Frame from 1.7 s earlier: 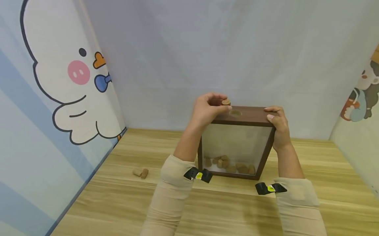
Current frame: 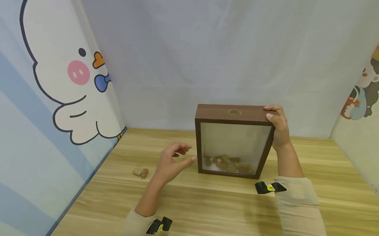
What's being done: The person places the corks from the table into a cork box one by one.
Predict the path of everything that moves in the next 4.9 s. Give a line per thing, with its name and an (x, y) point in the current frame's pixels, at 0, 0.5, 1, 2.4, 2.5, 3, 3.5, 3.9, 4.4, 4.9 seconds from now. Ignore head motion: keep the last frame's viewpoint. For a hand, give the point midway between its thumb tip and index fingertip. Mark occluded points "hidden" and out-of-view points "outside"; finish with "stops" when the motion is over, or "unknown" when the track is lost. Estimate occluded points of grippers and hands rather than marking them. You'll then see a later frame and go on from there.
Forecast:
brown cork: (144, 173) (144, 173) (144, 173) (144, 173) (144, 173) (146, 173) (152, 170) (169, 167) (187, 162) (201, 157)
left hand: (191, 151) (178, 163) (164, 168) (147, 169) (147, 171) (146, 170) (151, 168) (167, 167) (183, 162) (198, 156)

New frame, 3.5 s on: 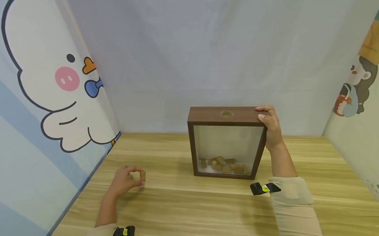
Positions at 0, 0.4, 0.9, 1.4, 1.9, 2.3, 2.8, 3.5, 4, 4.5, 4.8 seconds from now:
brown cork: (143, 176) (160, 172) (177, 167) (191, 162) (202, 152) (211, 135) (220, 109) hidden hidden hidden hidden
left hand: (145, 173) (161, 171) (177, 165) (191, 160) (202, 151) (211, 134) (219, 110) (226, 109) (204, 122) (184, 143) (180, 153)

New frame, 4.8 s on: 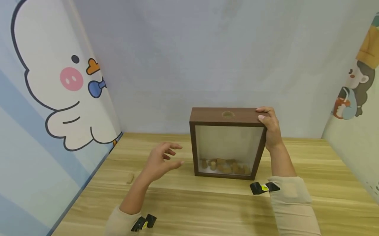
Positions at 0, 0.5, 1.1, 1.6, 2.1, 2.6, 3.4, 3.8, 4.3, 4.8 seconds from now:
light tan cork: (130, 178) (130, 178) (130, 178) (130, 178) (130, 178) (130, 178) (139, 171) (147, 162) (164, 150) (178, 134)
left hand: (181, 153) (172, 165) (152, 171) (138, 175) (133, 174) (133, 176) (143, 168) (150, 161) (167, 149) (181, 135)

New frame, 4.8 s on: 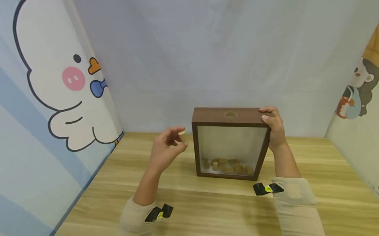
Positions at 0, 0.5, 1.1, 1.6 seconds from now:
light tan cork: (182, 136) (200, 116) (224, 108) hidden
left hand: (184, 135) (199, 115) (222, 108) (228, 108)

